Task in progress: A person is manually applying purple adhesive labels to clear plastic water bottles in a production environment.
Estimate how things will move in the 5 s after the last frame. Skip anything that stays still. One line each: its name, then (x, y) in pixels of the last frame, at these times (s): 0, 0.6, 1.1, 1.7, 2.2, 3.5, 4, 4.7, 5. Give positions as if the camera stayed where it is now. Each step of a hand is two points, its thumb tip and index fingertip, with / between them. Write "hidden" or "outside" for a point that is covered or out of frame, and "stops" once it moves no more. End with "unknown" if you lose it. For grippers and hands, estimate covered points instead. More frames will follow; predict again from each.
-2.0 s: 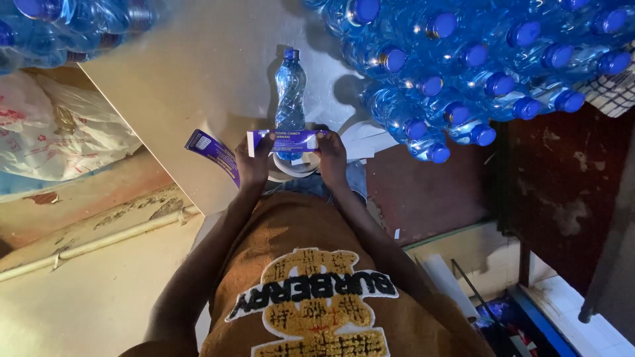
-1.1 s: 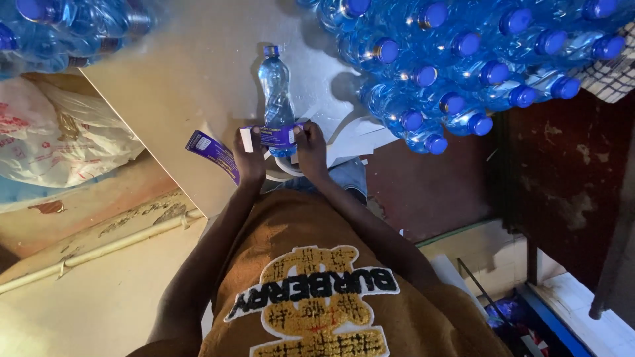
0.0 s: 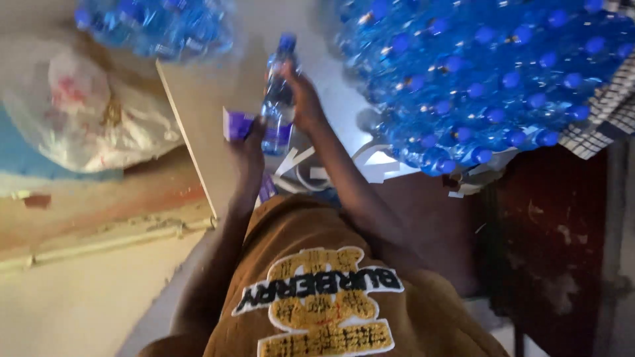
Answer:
clear water bottle with blue cap: (279, 97) (321, 127) (342, 155) (295, 134) (262, 22) outside stops
purple adhesive label: (260, 129) (293, 166) (310, 190) (297, 165) hidden outside stops
purple adhesive label: hidden hidden hidden hidden hidden (247, 153) (274, 159) (297, 143) (286, 119)
stack of purple labels: (266, 186) (266, 186) (266, 186) (266, 186) (216, 183) (227, 208) (202, 311) stops
left hand: (263, 119)/(259, 124) (297, 156)/(291, 131) (312, 177)/(292, 165) (288, 147)/(274, 135) (230, 148)/(229, 141) (245, 159)/(236, 154) (264, 148)/(265, 146) (273, 135)/(279, 136) (265, 111)/(267, 101)
right hand: (288, 63)/(272, 71) (380, 60)/(313, 55) (382, 157)/(350, 88) (307, 105)/(287, 100) (261, 29)/outside (242, 161)/(252, 142) (279, 151)/(277, 148) (355, 160)/(365, 146) (396, 218)/(410, 211)

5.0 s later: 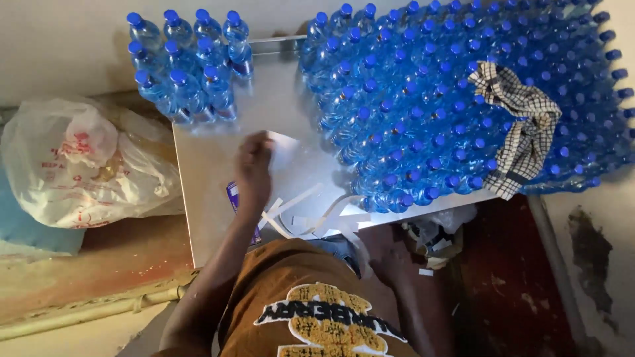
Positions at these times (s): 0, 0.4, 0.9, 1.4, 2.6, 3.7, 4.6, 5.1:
purple adhesive label: (281, 151) (347, 199) (413, 200) (519, 250) (304, 172) (302, 187) stops
left hand: (266, 143)/(268, 137) (349, 195)/(349, 187) (316, 165)/(320, 167) (331, 197)/(343, 185) (301, 177)/(292, 170) (299, 178)/(294, 185) (299, 172)/(297, 182) (299, 171)/(296, 181)
right hand: (370, 258)/(382, 255) (345, 204)/(345, 198) (452, 219)/(461, 209) (518, 280)/(530, 276) (308, 182)/(316, 168) (327, 184)/(328, 194) (327, 182)/(325, 190) (326, 183)/(325, 189)

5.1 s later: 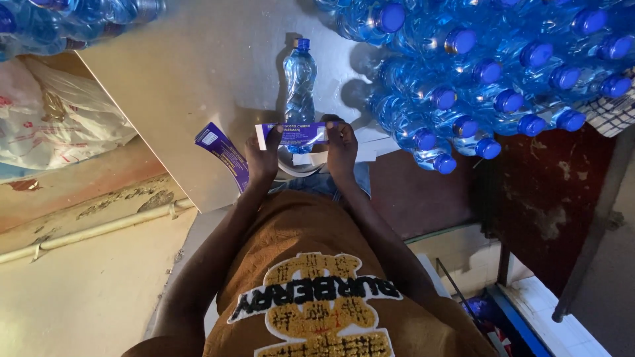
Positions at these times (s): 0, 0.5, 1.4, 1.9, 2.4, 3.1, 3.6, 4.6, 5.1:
clear water bottle with blue cap: (299, 96) (292, 98) (266, 96) (262, 96) (292, 128) (264, 118) outside outside outside
purple adhesive label: (294, 134) (281, 132) (260, 125) (246, 129) (280, 153) (264, 145) (226, 81) outside outside
left hand: (286, 122)/(285, 138) (265, 122)/(269, 124) (249, 120)/(248, 116) (244, 125)/(225, 127) (270, 164)/(260, 147) (237, 151)/(225, 143) (187, 140)/(180, 135) (178, 159)/(191, 145) (212, 132)/(214, 116)
right hand: (330, 120)/(328, 130) (316, 120)/(313, 127) (279, 147)/(275, 121) (283, 40)/(242, 55) (349, 65)/(254, 61) (285, 99)/(240, 78) outside (211, 135)/(212, 134) (218, 136)/(211, 142)

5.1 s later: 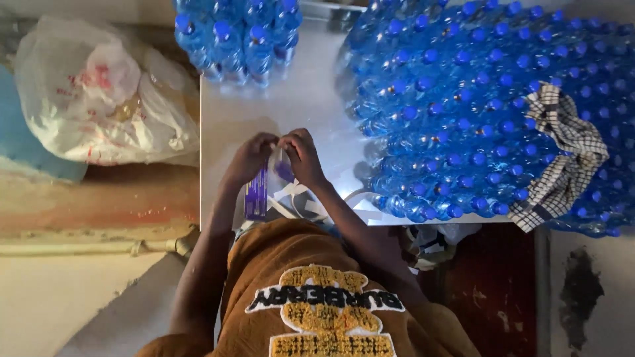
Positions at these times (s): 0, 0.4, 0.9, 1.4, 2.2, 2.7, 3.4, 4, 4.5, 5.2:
purple adhesive label: (282, 164) (296, 142) (323, 151) (292, 124) (412, 199) (548, 258) (328, 142) (315, 173) (317, 173) (322, 168)
left hand: (272, 145)/(277, 137) (286, 136)/(281, 131) (330, 147)/(329, 145) (263, 97)/(269, 97) (349, 148)/(352, 153) (370, 149)/(362, 123) (329, 171)/(320, 160) (313, 161)/(306, 167) (320, 156)/(314, 158) (322, 155)/(319, 161)
right hand: (285, 141)/(279, 143) (310, 142)/(303, 144) (343, 141)/(330, 140) (391, 229)/(396, 228) (446, 215)/(449, 207) (560, 305)/(549, 295) (356, 158)/(363, 144) (336, 178)/(335, 178) (340, 182)/(337, 187) (347, 170)/(345, 181)

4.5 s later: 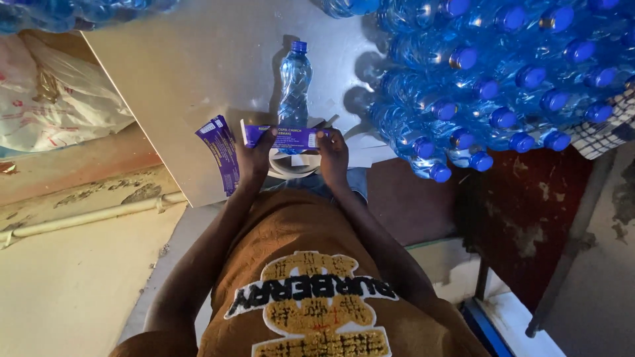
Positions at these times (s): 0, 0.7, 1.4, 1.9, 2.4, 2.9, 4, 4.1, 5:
clear water bottle with blue cap: (294, 97) (294, 97) (290, 100) (271, 97) (267, 94) (268, 84) (353, 224) (351, 231) (198, 3)
purple adhesive label: (286, 137) (287, 134) (281, 134) (268, 129) (263, 125) (249, 126) (326, 241) (323, 246) hidden
left hand: (277, 126)/(272, 129) (281, 122)/(279, 129) (270, 121)/(269, 129) (253, 127)/(255, 120) (255, 119)/(256, 121) (246, 120)/(240, 126) (313, 255)/(292, 221) (334, 273)/(292, 206) (153, 137)/(156, 130)
right hand: (322, 132)/(320, 137) (323, 125)/(323, 139) (311, 124)/(310, 133) (290, 109)/(283, 114) (275, 112)/(282, 115) (267, 56)/(250, 65) (392, 220)/(369, 213) (390, 257)/(362, 241) (184, 22)/outside

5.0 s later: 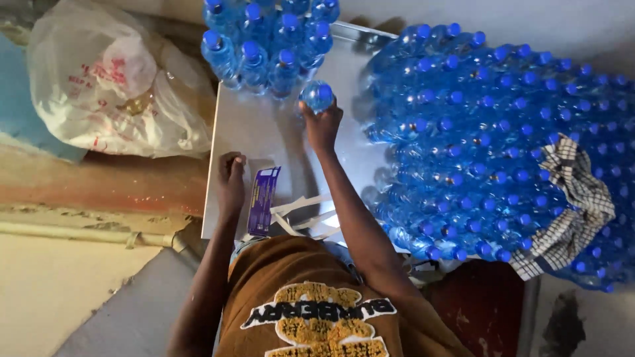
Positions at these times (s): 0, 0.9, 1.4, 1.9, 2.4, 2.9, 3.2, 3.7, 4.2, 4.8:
clear water bottle with blue cap: (316, 99) (314, 76) stops
clear water bottle with blue cap: hidden hidden hidden hidden hidden hidden hidden hidden (391, 135) (343, 161)
purple adhesive label: hidden (262, 179) (304, 186) (356, 193) (302, 150) (377, 219) (383, 244) (603, 354) (424, 196) (323, 170)
left hand: (238, 157)/(239, 154) (257, 183)/(252, 179) (298, 182)/(293, 173) (347, 190)/(349, 187) (283, 126)/(283, 124) (383, 212)/(385, 207) (392, 225)/(390, 219) (353, 245)/(349, 238) (394, 145)/(380, 121) (338, 169)/(329, 167)
right hand: (300, 104)/(317, 96) (278, 176)/(291, 158) (310, 184)/(312, 194) (351, 196)/(346, 188) (383, 252)/(390, 241) (381, 223)/(385, 214) (387, 235)/(385, 232) outside (431, 219)/(434, 214) (349, 183)/(348, 178)

